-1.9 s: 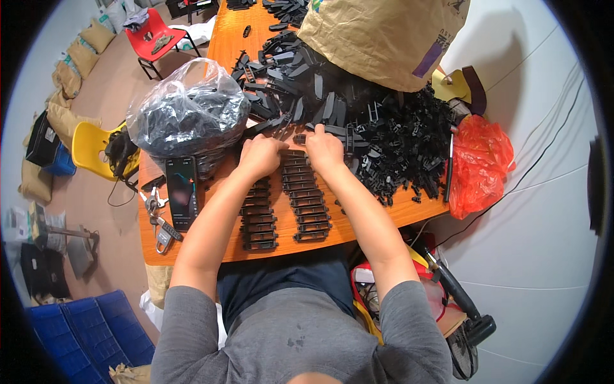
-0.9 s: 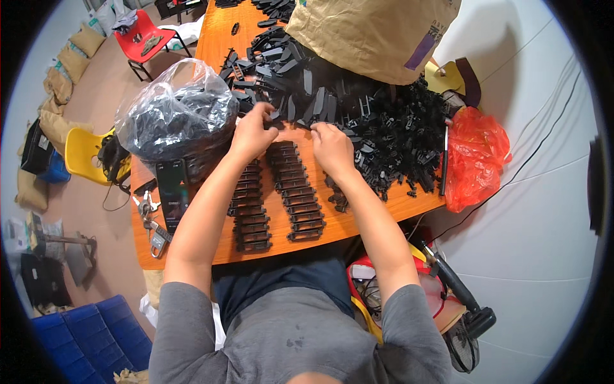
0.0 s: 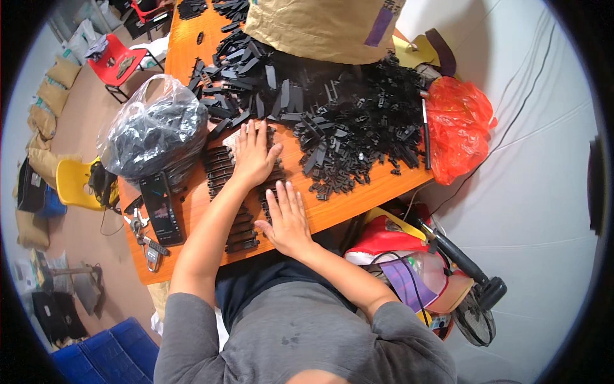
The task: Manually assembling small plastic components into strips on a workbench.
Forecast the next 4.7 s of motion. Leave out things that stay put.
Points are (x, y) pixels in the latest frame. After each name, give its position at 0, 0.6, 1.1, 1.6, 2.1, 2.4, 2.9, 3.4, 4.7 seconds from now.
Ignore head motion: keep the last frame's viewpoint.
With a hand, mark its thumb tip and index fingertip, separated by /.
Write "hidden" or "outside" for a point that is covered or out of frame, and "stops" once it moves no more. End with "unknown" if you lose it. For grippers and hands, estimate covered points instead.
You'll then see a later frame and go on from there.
handful of small black plastic clips: hidden hidden hidden (345, 171) (307, 186) (282, 188) (264, 174) (263, 189) (235, 182)
left hand: (280, 146)/(260, 122) (297, 216)/(293, 200) (315, 215)/(299, 187) (311, 213)/(306, 199) (288, 169)/(311, 161) (266, 167)/(280, 162) (243, 161)/(253, 151) (250, 165)/(260, 163) (219, 166)/(227, 158)
right hand: (259, 222)/(272, 190) (318, 184)/(329, 162) (320, 183)/(326, 167) (335, 170)/(339, 162) (298, 183)/(306, 181) (289, 180)/(282, 166) (277, 169)/(277, 154) (267, 163)/(275, 159) (246, 179)/(243, 169)

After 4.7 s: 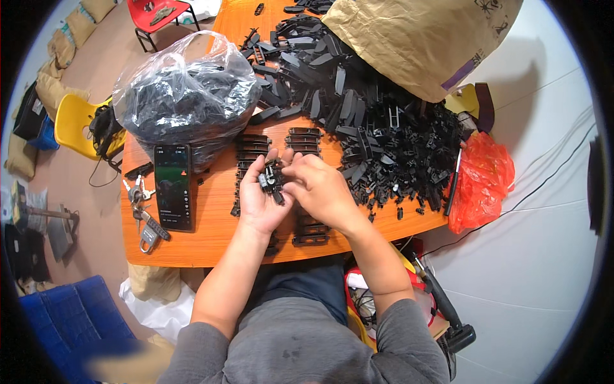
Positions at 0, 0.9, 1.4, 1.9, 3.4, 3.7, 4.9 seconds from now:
handful of small black plastic clips: (272, 180) (263, 185) (264, 183) (272, 183) (273, 189) (275, 187) (263, 197)
left hand: (259, 157)/(272, 151) (253, 163)/(262, 157) (253, 160)/(263, 154) (259, 161)/(271, 154) (272, 168)/(271, 163) (272, 166)/(273, 162) (261, 172)/(262, 167)
right hand: (291, 183)/(290, 171) (325, 141)/(323, 136) (315, 143)/(312, 139) (292, 185)/(288, 176) (317, 148)/(315, 144) (317, 148)/(314, 146) (340, 154)/(342, 152)

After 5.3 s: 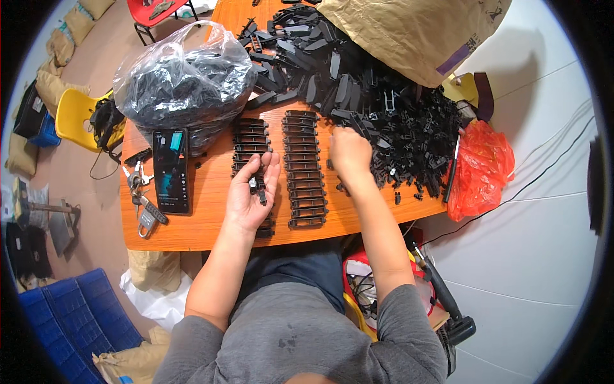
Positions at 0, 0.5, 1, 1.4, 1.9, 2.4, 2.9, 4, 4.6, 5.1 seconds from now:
handful of small black plastic clips: (258, 182) (261, 187) (261, 187) (264, 190) (271, 181) (268, 176) (253, 178) (262, 173) (270, 183) (255, 185)
small black plastic clip: hidden hidden hidden hidden hidden (300, 178) (307, 135) hidden hidden hidden
left hand: (254, 160)/(255, 155) (259, 163)/(260, 157) (260, 164)/(261, 159) (263, 166)/(264, 163) (267, 156)/(275, 154) (261, 157)/(266, 154) (248, 160)/(253, 157) (251, 154)/(263, 144) (261, 159)/(274, 149) (248, 163)/(259, 155)
right hand: (337, 138)/(338, 138) (335, 139)/(336, 138) (332, 139)/(333, 137) (334, 133)/(335, 132) (279, 205)/(284, 195) (299, 183)/(303, 175) (314, 138)/(312, 134) (282, 157)/(280, 145) (309, 156)/(311, 154) (312, 149)/(315, 146)

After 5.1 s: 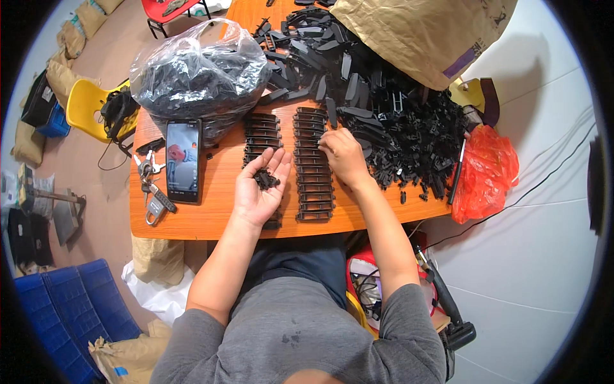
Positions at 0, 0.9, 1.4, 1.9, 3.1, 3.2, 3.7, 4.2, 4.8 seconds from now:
handful of small black plastic clips: (266, 180) (269, 176) (273, 175) (267, 173) (275, 179) (273, 179) (263, 180) (279, 182) (278, 184)
small black plastic clip: hidden hidden hidden hidden (311, 171) (325, 171) (317, 159) hidden hidden
left hand: (260, 158)/(271, 151) (262, 155)/(273, 147) (269, 153)/(277, 148) (261, 155)/(265, 152) (276, 159)/(283, 153) (273, 159)/(280, 153) (264, 159)/(268, 155) (275, 159)/(286, 155) (277, 159)/(293, 156)
right hand: (323, 147)/(325, 144) (321, 146)/(320, 144) (282, 188)/(286, 175) (332, 154)/(334, 151) (308, 178)/(312, 171) (313, 175)/(317, 168) (324, 162)/(320, 157) (289, 182)/(289, 171) (318, 173)/(322, 165)

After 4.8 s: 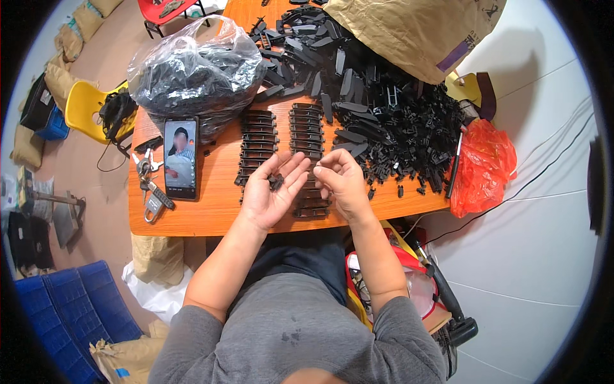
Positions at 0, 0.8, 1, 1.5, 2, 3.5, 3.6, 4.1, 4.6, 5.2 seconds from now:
left hand: (274, 156)/(289, 153) (259, 158)/(280, 159) (261, 161)/(280, 157) (257, 158)/(278, 163) (250, 159)/(270, 162) (275, 158)/(296, 159) (264, 153)/(285, 154) (258, 159)/(277, 157) (264, 162)/(280, 161) (269, 167)/(283, 168)
right hand: (315, 169)/(318, 162) (327, 171)/(324, 164) (324, 171)/(321, 164) (312, 178)/(313, 172) (325, 182)/(327, 178) (313, 192)/(308, 186) (323, 187)/(323, 183) (322, 190)/(322, 187) (339, 182)/(335, 177) (358, 167)/(374, 151)

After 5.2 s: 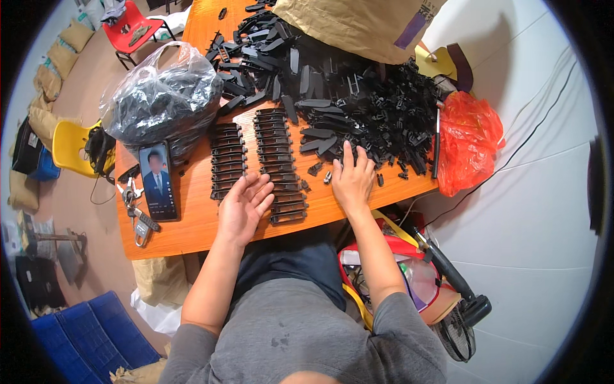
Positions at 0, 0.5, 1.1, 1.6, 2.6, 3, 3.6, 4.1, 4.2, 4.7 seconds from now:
handful of small black plastic clips: hidden (360, 152) (310, 167) (284, 186) (240, 202) (256, 197) (267, 218) stops
left hand: (242, 177)/(257, 175) (247, 177)/(260, 177) (296, 136)/(314, 134) (269, 160)/(282, 159) (227, 180)/(239, 177) (244, 175)/(251, 175) (268, 192)/(272, 194) (261, 188)/(267, 189) (260, 187)/(267, 187) (256, 190)/(266, 191)
right hand: (335, 163)/(348, 144) (350, 152)/(355, 144) (316, 149)/(315, 141) (320, 148)/(315, 137) (305, 199)/(298, 195) (305, 200)/(296, 195) (310, 198)/(303, 193) (296, 205)/(290, 196) (280, 216)/(278, 202) (300, 189)/(295, 181)

